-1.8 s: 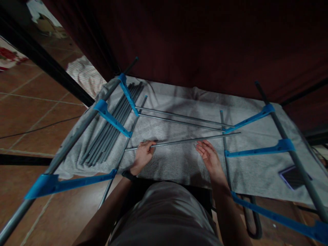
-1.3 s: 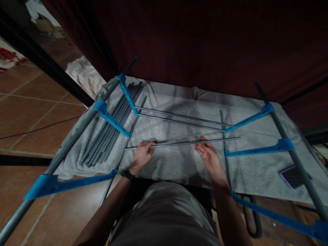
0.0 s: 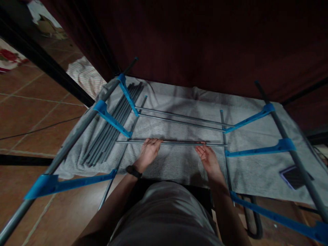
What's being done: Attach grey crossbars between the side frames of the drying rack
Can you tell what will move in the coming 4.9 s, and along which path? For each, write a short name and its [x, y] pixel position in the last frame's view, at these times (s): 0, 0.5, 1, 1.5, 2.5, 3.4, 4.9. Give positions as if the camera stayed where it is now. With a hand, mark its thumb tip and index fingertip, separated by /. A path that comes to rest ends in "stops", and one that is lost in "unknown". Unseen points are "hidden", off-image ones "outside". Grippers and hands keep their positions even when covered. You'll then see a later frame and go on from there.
grey metal crossbar rod: [171, 143] [166, 144] [166, 145] [169, 145] [179, 136] [178, 131] [177, 132]
left hand: [158, 145]/[164, 144] [152, 146]/[159, 144] [153, 147]/[160, 146] [156, 148]/[161, 147] [157, 137]/[161, 136] [149, 129]/[150, 125] [146, 123]/[145, 126]
right hand: [203, 145]/[204, 146] [211, 148]/[211, 148] [214, 149]/[218, 148] [218, 148]/[220, 150] [225, 138]/[230, 139] [219, 138]/[223, 141] [219, 139]/[222, 143]

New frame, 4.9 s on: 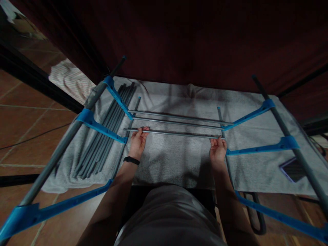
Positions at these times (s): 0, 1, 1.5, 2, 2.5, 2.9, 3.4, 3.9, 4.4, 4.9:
grey metal crossbar rod: [175, 134] [176, 135] [179, 135] [183, 136] [184, 135] [182, 135] [182, 135] [178, 135] stops
left hand: [142, 126]/[141, 130] [128, 129]/[137, 129] [133, 128]/[138, 130] [133, 130]/[138, 130] [146, 129]/[143, 131] [150, 131]/[144, 132] [155, 132]/[150, 133] [155, 130]/[150, 136] [165, 133]/[161, 135] [163, 132]/[158, 138]
right hand: [219, 137]/[222, 142] [219, 138]/[221, 142] [217, 138]/[220, 140] [217, 137]/[219, 140] [216, 137]/[218, 141] [213, 137]/[217, 140] [202, 139]/[206, 139] stops

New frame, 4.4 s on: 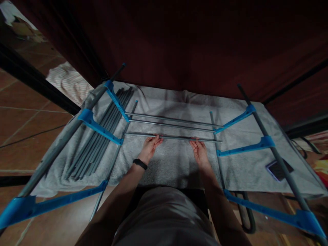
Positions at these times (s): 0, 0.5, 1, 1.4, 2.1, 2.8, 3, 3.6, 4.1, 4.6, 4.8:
left hand: [160, 135]/[156, 137] [159, 134]/[154, 140] [158, 136]/[153, 138] [159, 136]/[153, 139] [157, 136]/[154, 137] [157, 136]/[154, 138] [156, 136]/[153, 138] [153, 134]/[153, 136] stops

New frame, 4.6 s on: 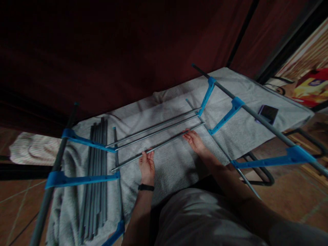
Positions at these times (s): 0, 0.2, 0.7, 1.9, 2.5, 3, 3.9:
grey metal crossbar rod: [162, 144] [162, 144] [164, 144] [152, 149] [166, 143] [168, 142] [176, 140]
left hand: [144, 150]/[145, 154] [143, 151]/[145, 153] [140, 152]/[145, 153] [129, 158]/[132, 159] [145, 152]/[148, 154] [124, 161]/[124, 162] [142, 160]/[139, 162]

